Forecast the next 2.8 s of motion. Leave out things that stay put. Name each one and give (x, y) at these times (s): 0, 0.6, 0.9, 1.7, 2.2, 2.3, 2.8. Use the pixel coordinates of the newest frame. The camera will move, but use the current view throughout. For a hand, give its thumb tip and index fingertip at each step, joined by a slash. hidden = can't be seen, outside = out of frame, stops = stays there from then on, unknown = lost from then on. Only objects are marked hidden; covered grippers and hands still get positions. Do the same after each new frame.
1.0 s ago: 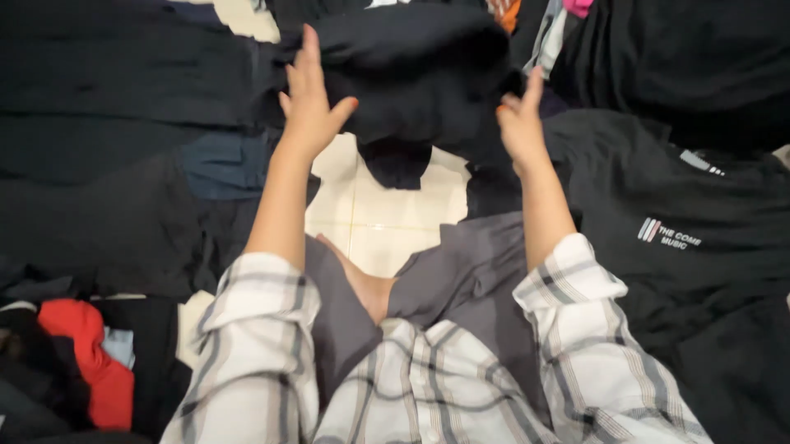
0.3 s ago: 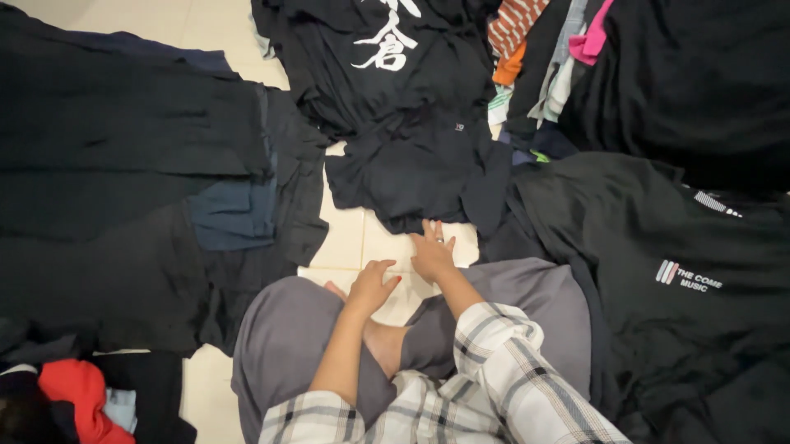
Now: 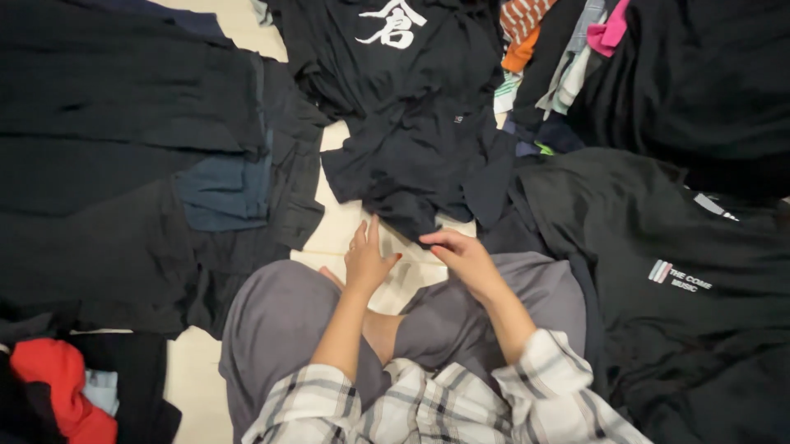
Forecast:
black T-shirt with small neck label: (417, 175) (425, 243) (426, 309) (416, 279) (407, 282) stops
left hand: (396, 255)/(375, 216) (411, 340)/(429, 313) (433, 350)/(440, 328) (356, 240)/(338, 235) (394, 260)/(373, 214) (396, 267)/(373, 215) (402, 266)/(374, 210)
right hand: (431, 247)/(423, 235) (541, 313)/(539, 311) (515, 370)/(506, 360) (537, 242)/(539, 229) (417, 254)/(438, 208) (417, 259)/(437, 209) (418, 263)/(440, 209)

